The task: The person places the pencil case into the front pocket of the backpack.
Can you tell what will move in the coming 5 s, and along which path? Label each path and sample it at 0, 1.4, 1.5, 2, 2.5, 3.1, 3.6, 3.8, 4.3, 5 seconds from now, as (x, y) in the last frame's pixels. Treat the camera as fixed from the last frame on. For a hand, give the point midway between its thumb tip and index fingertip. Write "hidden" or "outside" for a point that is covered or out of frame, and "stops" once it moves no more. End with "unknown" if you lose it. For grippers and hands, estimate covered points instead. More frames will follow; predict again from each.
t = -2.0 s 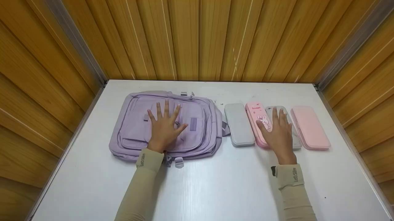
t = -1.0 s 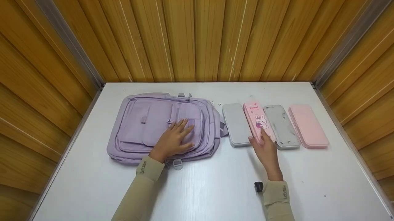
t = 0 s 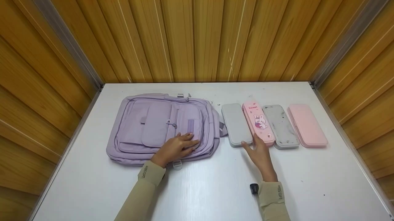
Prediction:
plain light grey pencil case: (237, 125) (237, 125) (237, 125) (237, 125) (236, 123) (236, 123) (236, 123) (236, 122) (237, 120) (238, 117)
left hand: (200, 147) (173, 127) (169, 126) (156, 127) (151, 129) stops

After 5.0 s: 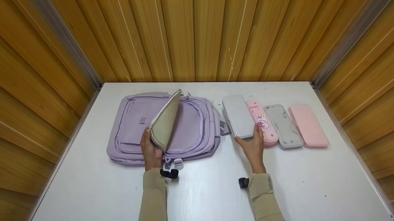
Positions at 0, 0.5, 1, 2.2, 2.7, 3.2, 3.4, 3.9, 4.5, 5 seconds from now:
plain light grey pencil case: (239, 117) (236, 113) (229, 111) (208, 125) (202, 134) (200, 135) (199, 135) (195, 136) stops
right hand: (249, 133) (250, 129) (247, 127) (232, 131) (225, 136) (224, 136) (224, 137) (219, 138) unknown

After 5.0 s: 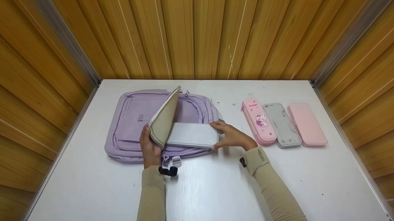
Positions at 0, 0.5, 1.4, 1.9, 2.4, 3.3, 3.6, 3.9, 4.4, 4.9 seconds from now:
plain light grey pencil case: (191, 135) (190, 135) (186, 135) (183, 135) (183, 134) (182, 134) (180, 134) (179, 134) stops
right hand: (214, 138) (213, 137) (207, 137) (201, 137) (203, 136) (202, 136) (201, 136) (198, 135) (194, 135) (190, 135)

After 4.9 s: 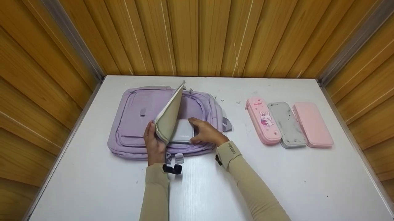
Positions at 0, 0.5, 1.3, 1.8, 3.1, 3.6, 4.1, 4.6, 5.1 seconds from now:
right hand: (193, 132) (188, 132) (186, 133) (188, 132) (245, 120) (266, 122) (276, 128) (278, 134) (277, 136)

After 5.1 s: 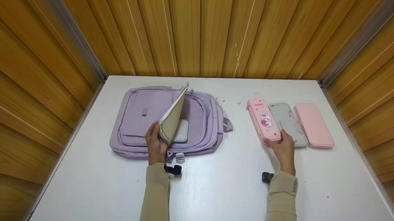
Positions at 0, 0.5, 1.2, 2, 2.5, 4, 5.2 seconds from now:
pink bunny pencil case: (265, 120) (262, 120) (262, 120) (262, 119) (260, 117) (235, 107) (209, 109)
right hand: (277, 136) (272, 136) (272, 135) (272, 136) (272, 134) (255, 120) (231, 115)

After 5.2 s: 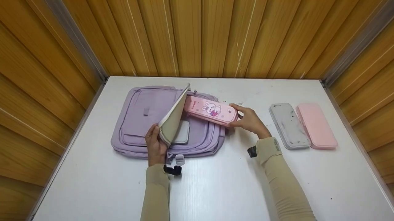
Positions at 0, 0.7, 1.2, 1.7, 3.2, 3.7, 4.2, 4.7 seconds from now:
pink bunny pencil case: (211, 110) (203, 110) (200, 110) (197, 110) (196, 110) (195, 110) stops
right hand: (233, 116) (225, 116) (220, 115) (216, 115) (219, 115) (217, 114) (212, 113) (209, 113)

